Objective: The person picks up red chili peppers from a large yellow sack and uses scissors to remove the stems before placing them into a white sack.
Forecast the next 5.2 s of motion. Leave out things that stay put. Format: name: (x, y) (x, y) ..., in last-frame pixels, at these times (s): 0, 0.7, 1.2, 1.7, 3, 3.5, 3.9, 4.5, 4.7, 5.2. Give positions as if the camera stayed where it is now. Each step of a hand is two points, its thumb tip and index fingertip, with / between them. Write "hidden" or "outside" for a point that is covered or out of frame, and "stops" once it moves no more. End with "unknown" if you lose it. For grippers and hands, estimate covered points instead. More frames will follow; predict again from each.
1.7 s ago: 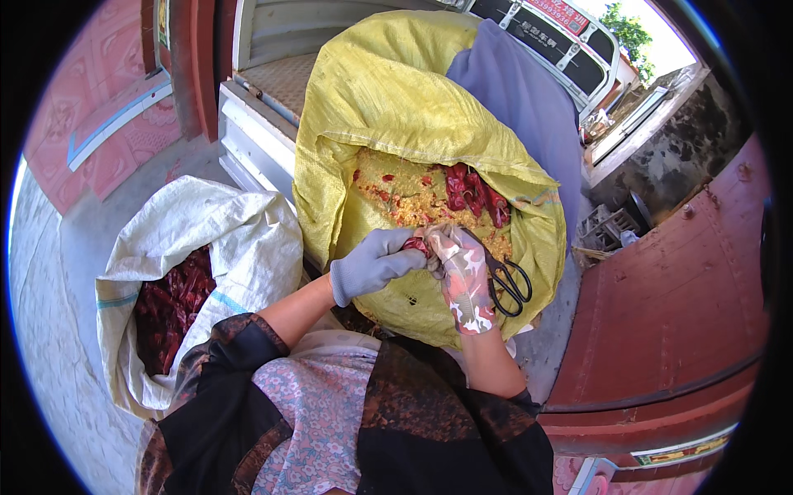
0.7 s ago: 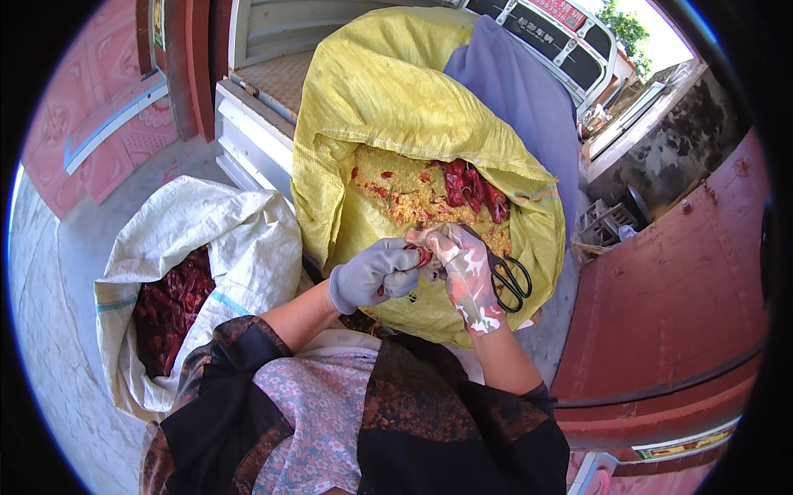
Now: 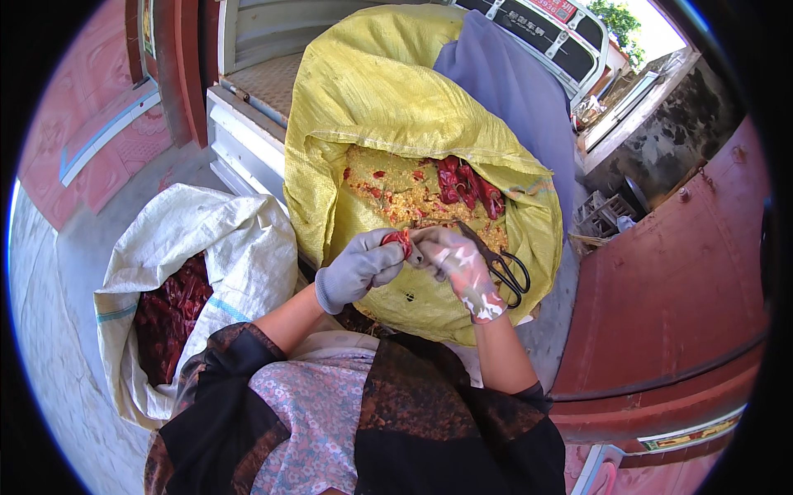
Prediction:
black-handled scissors: (494, 260) (494, 260) (494, 260) (494, 260) (494, 260) (493, 260) (458, 294) (431, 299) (433, 293) (430, 287)
bunch of red chili peppers: (396, 243) (378, 235) (377, 219) (386, 232) (382, 232) (384, 231) (375, 226) (375, 224) (374, 220) (369, 226)
red chili pepper: hidden hidden (432, 218) (397, 230) hidden hidden hidden hidden hidden hidden
left hand: (401, 249)/(413, 262) (394, 250)/(401, 243) (396, 226)/(403, 224) (403, 245)/(405, 244) (392, 244)/(395, 246) (388, 242)/(400, 239) (378, 240)/(388, 237) (376, 236)/(374, 238) (375, 231)/(374, 234) (374, 239)/(370, 242)
right hand: (431, 237)/(418, 234) (444, 196)/(457, 191) (439, 216)/(444, 209) (417, 234)/(421, 212) (447, 259)/(445, 256) (503, 284)/(510, 270) (475, 313)/(454, 317) (479, 295)/(424, 333) (480, 289)/(429, 322) (466, 285)/(426, 319)

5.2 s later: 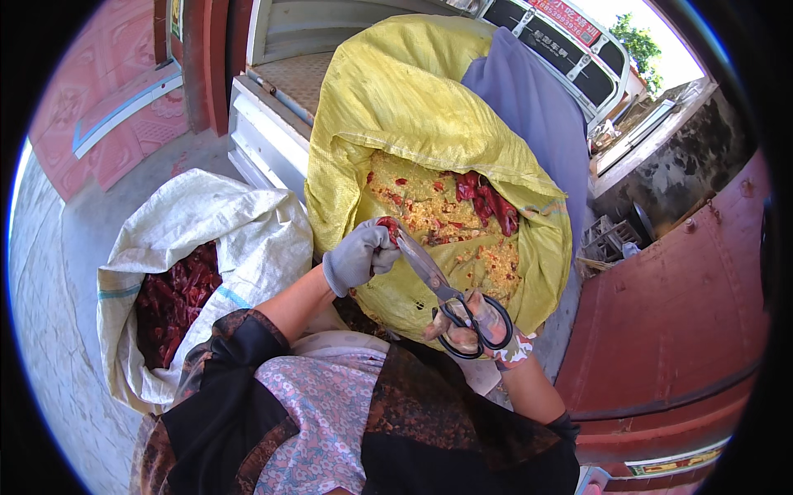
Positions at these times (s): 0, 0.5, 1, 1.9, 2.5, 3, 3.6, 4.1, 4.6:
black-handled scissors: (449, 295) (442, 280) (457, 276) (451, 287) (498, 261) (493, 248) stops
bunch of red chili peppers: (388, 230) (385, 225) (391, 228) (397, 235) (384, 230) (389, 237) (389, 233) (406, 237) (400, 241)
red chili pepper: hidden hidden hidden hidden hidden hidden (475, 185) (436, 244) (407, 239)
left hand: (392, 243)/(388, 246) (395, 238)/(380, 246) (395, 240)/(376, 249) (397, 245)/(399, 251) (383, 240)/(399, 233) (395, 258)/(409, 238) (406, 248)/(413, 237) (422, 247)/(436, 217) (421, 263)/(427, 247)
right hand: (478, 296)/(436, 326) (467, 295)/(425, 310) (441, 313)/(480, 292) (441, 304)/(445, 317) (475, 282)/(504, 274) (489, 218)/(492, 217) (480, 191)/(482, 191) (461, 242)/(450, 243) (429, 250)/(425, 226)

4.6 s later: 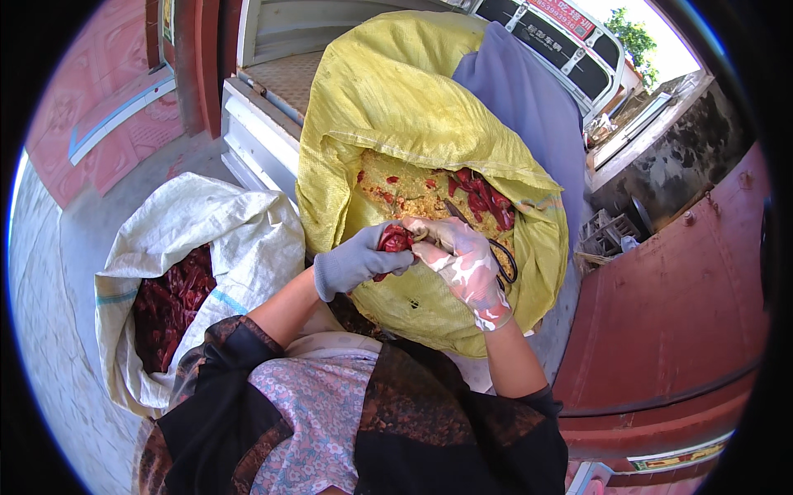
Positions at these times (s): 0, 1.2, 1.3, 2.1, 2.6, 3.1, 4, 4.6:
bunch of red chili peppers: (393, 241) (373, 231) (376, 230) (387, 230) (388, 235) (392, 240) (365, 228) (370, 234)
red chili pepper: hidden hidden hidden (431, 230) (411, 238) (404, 238) hidden hidden
left hand: (413, 263)/(420, 247) (393, 246)/(391, 247) (396, 249)/(393, 250) (410, 240)/(419, 239) (408, 242)/(413, 241) (419, 261)/(418, 265) (386, 252)/(392, 232) (385, 246)/(397, 239)
right hand: (422, 250)/(417, 226) (469, 223)/(469, 216) (491, 203)/(492, 196) (431, 242)/(438, 247) (426, 230)/(424, 230) (423, 230)/(425, 231) (463, 257)/(465, 257) (490, 203)/(488, 195)

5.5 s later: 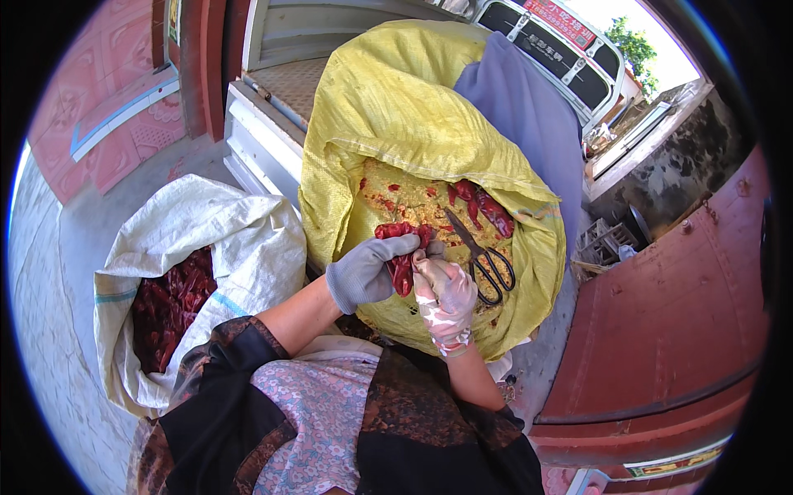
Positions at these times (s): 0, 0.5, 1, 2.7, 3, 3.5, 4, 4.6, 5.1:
red chili pepper: (425, 236) (414, 247) (425, 249) (423, 257) hidden hidden hidden hidden hidden
red chili pepper: hidden hidden hidden hidden hidden (476, 211) (473, 230) (433, 242) (429, 253)
left hand: (413, 238)/(431, 236) (421, 269)/(425, 237) (422, 268)/(425, 246) (406, 278)/(415, 273) (382, 271)/(383, 270) (403, 259)/(410, 261) (408, 254)/(426, 247) (420, 260)/(430, 253) (420, 261)/(432, 254)
right hand: (418, 273)/(421, 263) (425, 245)/(428, 230) (433, 238)/(431, 236) (444, 232)/(435, 235) (458, 250)/(459, 251) (482, 222)/(496, 221) (490, 237)/(494, 242) (440, 265)/(446, 257) (439, 252)/(442, 241)

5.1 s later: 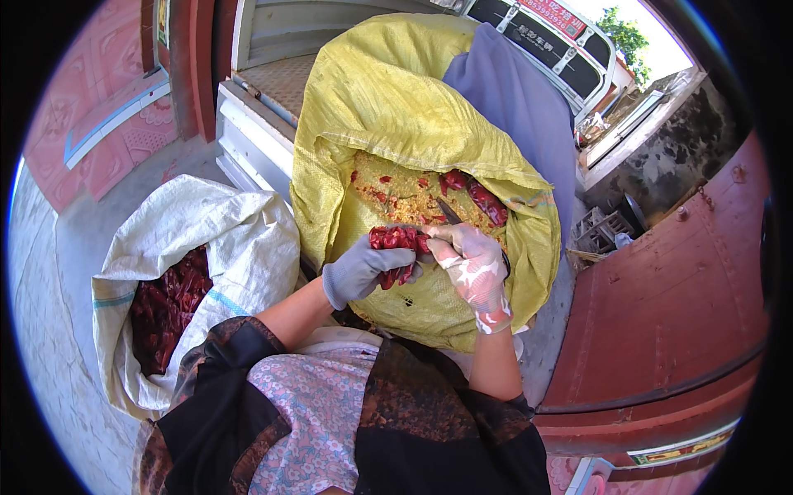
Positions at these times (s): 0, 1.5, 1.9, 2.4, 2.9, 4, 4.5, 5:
bunch of red chili peppers: (395, 241) (408, 254) (399, 245) (381, 237) (386, 236) (396, 240) (398, 239) (388, 244)
red chili pepper: (421, 243) (432, 259) hidden hidden hidden hidden hidden hidden
red chili pepper: (454, 181) (454, 181) (454, 181) (451, 178) (468, 211) (419, 250) (420, 257) (407, 262)
left hand: (412, 251)/(425, 243) (422, 263)/(414, 275) (410, 250)/(412, 259) (388, 239)/(397, 246) (395, 233)/(415, 235) (402, 239)/(419, 235) (414, 249)/(423, 236) (394, 255)/(408, 244)
right hand: (431, 242)/(435, 230) (441, 242)/(436, 246) (447, 244)/(439, 242) (455, 188)/(463, 178) (471, 221)/(476, 214) (433, 238)/(435, 225) (429, 236)/(431, 229) (416, 255)/(418, 244)

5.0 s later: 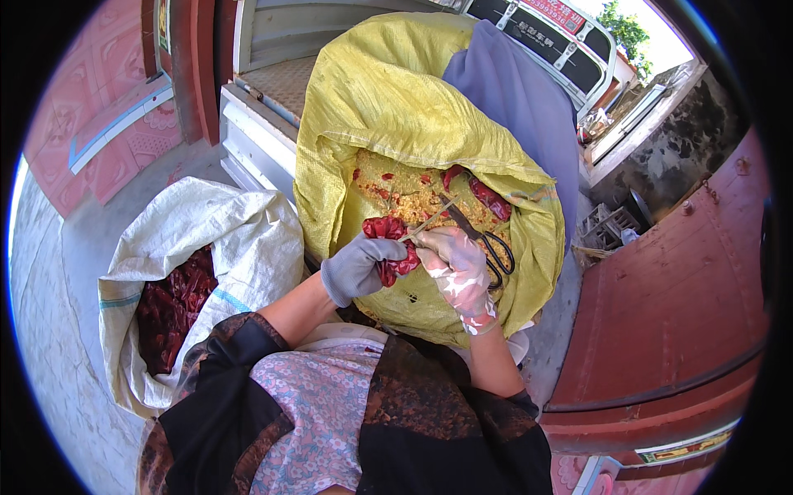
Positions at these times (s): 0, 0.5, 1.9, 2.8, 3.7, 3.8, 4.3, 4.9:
red chili pepper: (451, 174) (451, 174) (448, 175) (407, 230) (414, 239) (412, 238) (418, 240) (379, 235)
left hand: (397, 252)/(410, 240) (417, 245)/(429, 227) (189, 292)/(174, 259) (412, 226)/(423, 228) (431, 247)/(431, 254) (427, 247)/(423, 261) (425, 247)/(422, 264) (395, 251)/(399, 247)
right hand: (417, 251)/(419, 239) (429, 233)/(427, 234) (445, 180)/(459, 185) (409, 261)/(418, 253) (427, 236)/(433, 227) (427, 235)/(431, 228) (448, 223)/(434, 224) (448, 182)/(460, 184)

